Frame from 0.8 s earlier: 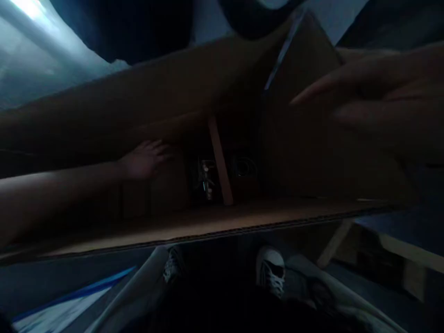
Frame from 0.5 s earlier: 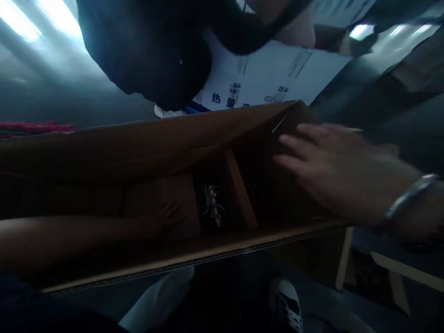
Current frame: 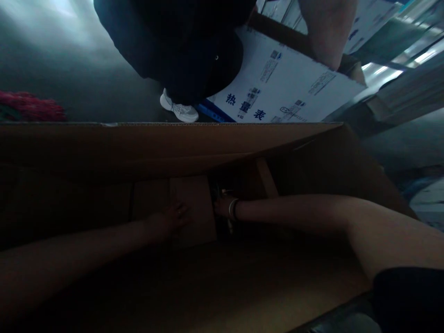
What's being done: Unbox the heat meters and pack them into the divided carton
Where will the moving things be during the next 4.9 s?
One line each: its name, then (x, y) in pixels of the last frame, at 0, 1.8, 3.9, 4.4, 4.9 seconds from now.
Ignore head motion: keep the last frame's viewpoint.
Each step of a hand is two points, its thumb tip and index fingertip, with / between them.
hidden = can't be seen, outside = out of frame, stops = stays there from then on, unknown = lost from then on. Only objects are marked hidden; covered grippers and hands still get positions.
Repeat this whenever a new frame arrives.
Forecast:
blue heat meter with brass fitting and cable: (223, 205) hidden hidden hidden (270, 188)
left hand: (175, 235)/(192, 222) (186, 233)/(194, 216) unknown

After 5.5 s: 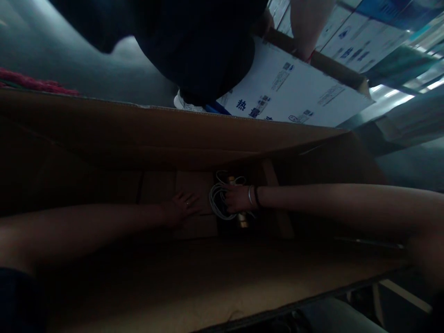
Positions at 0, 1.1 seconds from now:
blue heat meter with brass fitting and cable: (229, 199) (224, 208)
right hand: (233, 206)/(231, 211) (229, 207)/(221, 196)

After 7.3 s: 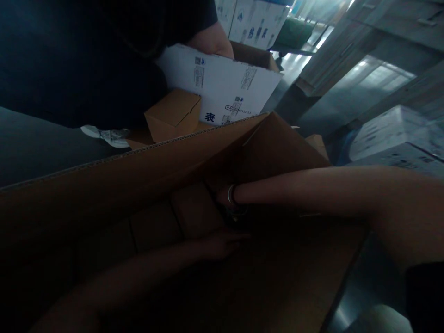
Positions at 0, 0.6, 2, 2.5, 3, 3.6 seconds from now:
blue heat meter with brass fitting and cable: (234, 211) (233, 212) hidden hidden (238, 218) (236, 199)
right hand: (213, 208)/(211, 202) (227, 210)/(223, 213) unknown

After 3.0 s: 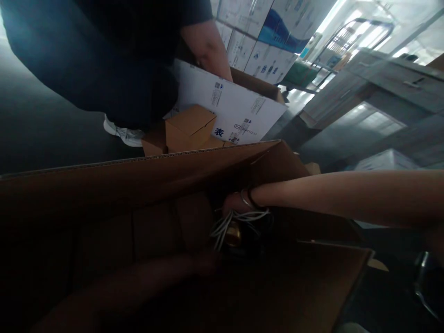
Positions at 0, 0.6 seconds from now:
blue heat meter with brass fitting and cable: (237, 231) (236, 213)
left hand: (231, 275)/(237, 262) (230, 268)/(245, 258)
right hand: (236, 225)/(231, 229) (232, 216)/(235, 220)

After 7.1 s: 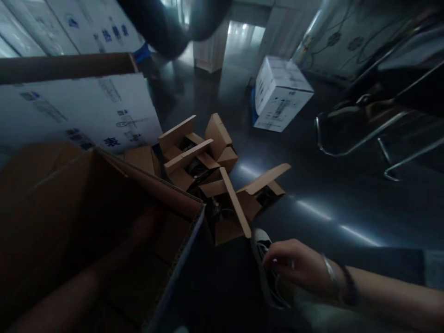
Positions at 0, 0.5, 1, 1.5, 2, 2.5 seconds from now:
small open brown cardboard box: (264, 191) (256, 192) (284, 162) (299, 154) stops
small open brown cardboard box: (225, 211) (225, 211) (227, 214) (269, 203) (266, 193) (271, 188)
blue heat meter with brass fitting and cable: (222, 212) (245, 207) (266, 202) (284, 198) (268, 193) (275, 190)
right hand: (269, 260)/(262, 268) (261, 220)/(254, 209) (274, 174)/(270, 174) (303, 198)/(304, 198) (270, 199)/(262, 193) (271, 193)/(268, 191)

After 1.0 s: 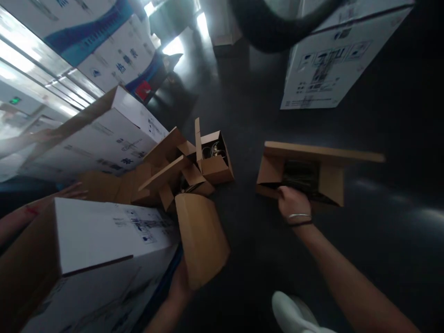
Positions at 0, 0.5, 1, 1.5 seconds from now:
small open brown cardboard box: (302, 176) (324, 168) stops
small open brown cardboard box: (201, 240) (255, 240) (257, 223) (263, 219)
blue heat meter with brass fitting and cable: (224, 248) (253, 248) (250, 228) (261, 226)
left hand: (208, 256)/(205, 242) (234, 247)/(223, 237) (224, 227)/(226, 218) (226, 215)/(231, 213)
right hand: (280, 195)/(277, 193) (304, 250)/(302, 252) (267, 230)/(258, 219) (268, 223)/(265, 218)

